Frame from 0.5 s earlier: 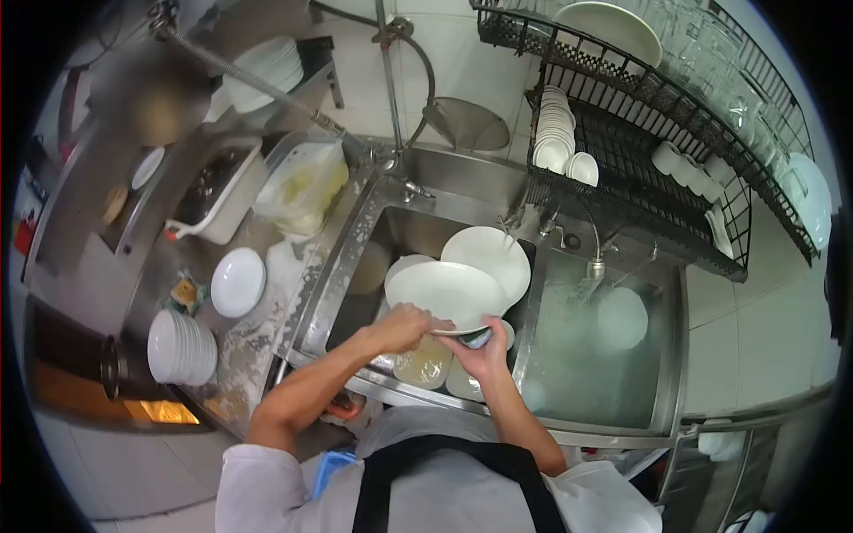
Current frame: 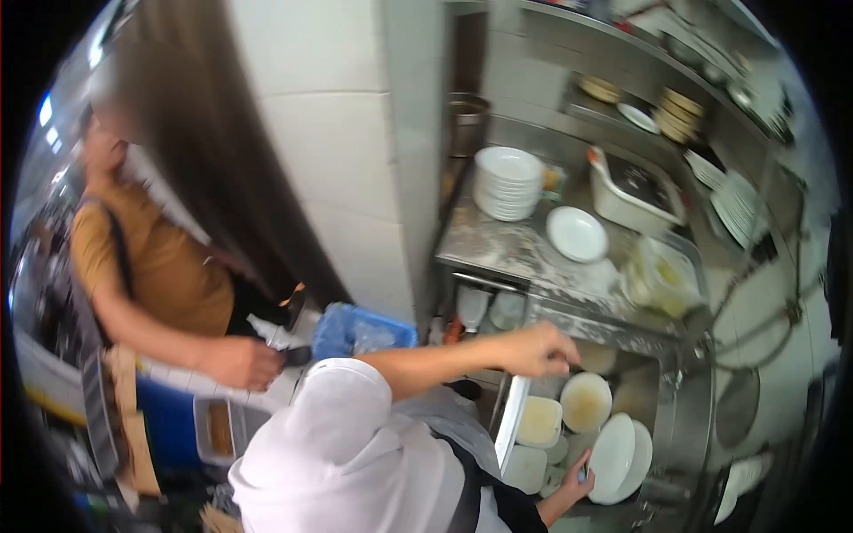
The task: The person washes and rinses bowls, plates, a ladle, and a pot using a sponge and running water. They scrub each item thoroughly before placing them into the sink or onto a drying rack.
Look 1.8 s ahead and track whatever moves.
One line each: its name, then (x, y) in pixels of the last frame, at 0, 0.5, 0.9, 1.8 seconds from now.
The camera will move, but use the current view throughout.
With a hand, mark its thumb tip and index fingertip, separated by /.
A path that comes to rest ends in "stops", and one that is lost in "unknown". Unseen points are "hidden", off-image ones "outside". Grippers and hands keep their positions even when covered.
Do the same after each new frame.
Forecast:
white plate: (612, 457) (618, 442) (622, 459) (646, 374)
dish sponge: (582, 473) (584, 476) (585, 479) (664, 265)
left hand: (576, 376)/(587, 372) (374, 209)/(384, 215) (435, 247)/(441, 255) (592, 330)/(595, 330)
right hand: (593, 466)/(595, 455) (590, 452)/(583, 442) (599, 473)/(588, 460) (662, 271)/(665, 266)

